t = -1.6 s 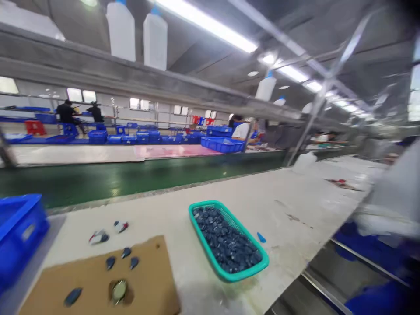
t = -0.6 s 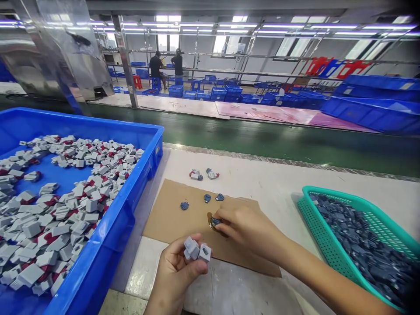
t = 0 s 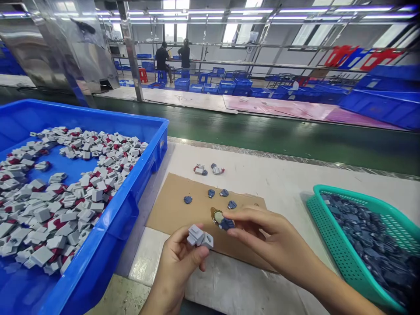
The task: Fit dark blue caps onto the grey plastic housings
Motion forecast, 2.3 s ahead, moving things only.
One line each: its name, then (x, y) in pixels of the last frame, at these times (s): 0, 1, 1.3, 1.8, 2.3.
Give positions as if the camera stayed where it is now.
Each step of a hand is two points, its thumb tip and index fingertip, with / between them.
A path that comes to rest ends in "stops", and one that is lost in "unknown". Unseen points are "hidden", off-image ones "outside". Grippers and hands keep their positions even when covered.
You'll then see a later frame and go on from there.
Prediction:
grey plastic housing: (200, 237) (202, 243) (202, 241) (194, 238) (187, 232)
dark blue cap: (227, 224) (217, 244) (215, 242) (208, 241) (187, 220)
left hand: (210, 244)/(201, 224) (214, 255)/(207, 234) (213, 252)/(208, 233) (208, 247)/(204, 229) (183, 220)/(195, 219)
right hand: (229, 225)/(221, 216) (221, 248)/(207, 237) (217, 250)/(209, 246) (211, 247)/(204, 240) (182, 244)/(183, 212)

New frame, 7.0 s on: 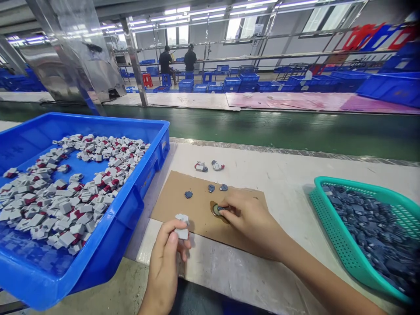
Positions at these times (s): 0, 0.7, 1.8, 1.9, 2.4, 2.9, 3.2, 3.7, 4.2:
grey plastic housing: (182, 227) (198, 219) (202, 225) (202, 225) (202, 225) (204, 223) (191, 219) (192, 223) (195, 225)
dark blue cap: (221, 208) (222, 211) (216, 224) (216, 224) (213, 221) (213, 219) (199, 214) (195, 214) (196, 216)
left hand: (174, 230)/(184, 227) (206, 223)/(202, 216) (210, 231)/(207, 220) (211, 232)/(207, 220) (211, 233)/(205, 221) (212, 229)/(208, 219) (196, 223)/(200, 215) (193, 222)/(200, 219) (196, 227)/(203, 219)
right hand: (224, 208)/(220, 212) (223, 213)/(223, 207) (218, 227)/(215, 226) (219, 228)/(217, 227) (215, 225)/(213, 223) (212, 219)/(211, 219) (195, 232)/(190, 201) (185, 226)/(182, 200) (180, 246)/(182, 209)

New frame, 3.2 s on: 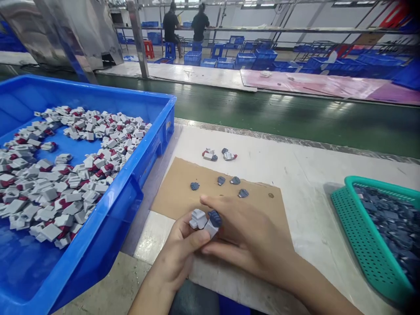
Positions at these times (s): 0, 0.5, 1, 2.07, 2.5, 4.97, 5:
grey plastic housing: (203, 222) (203, 227) (207, 230) (200, 219) (200, 220) hidden hidden
dark blue cap: (214, 218) (206, 215) (209, 219) (206, 213) (208, 214) hidden hidden
left hand: (210, 229)/(213, 217) (205, 228)/(215, 224) (208, 232)/(218, 223) (201, 216)/(206, 214) (199, 216)/(203, 213) unknown
right hand: (207, 238)/(202, 200) (194, 228)/(191, 197) (189, 258)/(191, 208) (182, 237)/(210, 216) (184, 243)/(212, 221) unknown

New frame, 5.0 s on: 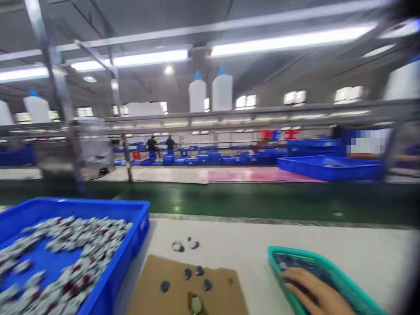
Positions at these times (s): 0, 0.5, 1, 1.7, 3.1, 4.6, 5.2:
grey plastic housing: hidden hidden (16, 296) (163, 307) outside (154, 311) (154, 312)
dark blue cap: hidden hidden (223, 289) (189, 304) (178, 313) (158, 299) (159, 300)

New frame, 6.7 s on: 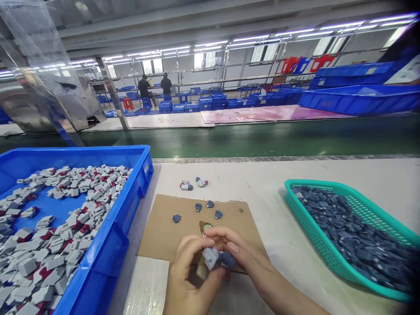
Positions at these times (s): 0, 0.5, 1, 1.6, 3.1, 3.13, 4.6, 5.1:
grey plastic housing: (212, 258) (240, 243) (252, 234) (249, 251) (240, 217) (239, 216) (248, 233) (248, 233)
dark blue cap: (227, 259) (244, 229) (256, 224) (239, 260) hidden hidden (242, 232) (243, 232)
left hand: (222, 259)/(213, 244) (228, 261)/(214, 240) (213, 264)/(220, 260) (246, 263)/(243, 251) (231, 272)/(245, 272) (231, 272)/(244, 272) (236, 274)/(245, 268) (237, 273)/(247, 269)
right hand: (226, 240)/(207, 236) (244, 233)/(234, 238) (255, 228)/(247, 223) (253, 263)/(243, 227) (232, 215)/(233, 216) (232, 215)/(233, 215) (234, 214)/(247, 232) (235, 215)/(248, 233)

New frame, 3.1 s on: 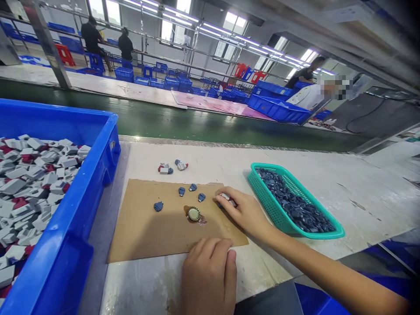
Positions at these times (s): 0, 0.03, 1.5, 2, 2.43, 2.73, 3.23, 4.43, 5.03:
grey plastic housing: (225, 197) (225, 196) (230, 210) (230, 211) (252, 225) outside outside hidden hidden
dark blue cap: hidden hidden (224, 210) (225, 209) (242, 221) outside hidden (230, 217) (229, 219)
left hand: (229, 253)/(237, 248) (228, 253)/(237, 248) (234, 253)/(238, 245) (232, 251)/(239, 245) (219, 249)/(222, 230) (349, 314)/(367, 284) (377, 250)/(370, 250) (254, 254)/(243, 237) (249, 251)/(241, 234)
right hand: (219, 196)/(217, 196) (219, 196)/(217, 196) (218, 194)/(228, 209) (219, 195)/(228, 210) (238, 204)/(243, 219) (339, 283)/outside (320, 268)/(313, 294) (224, 204)/(233, 216) (224, 206)/(231, 217)

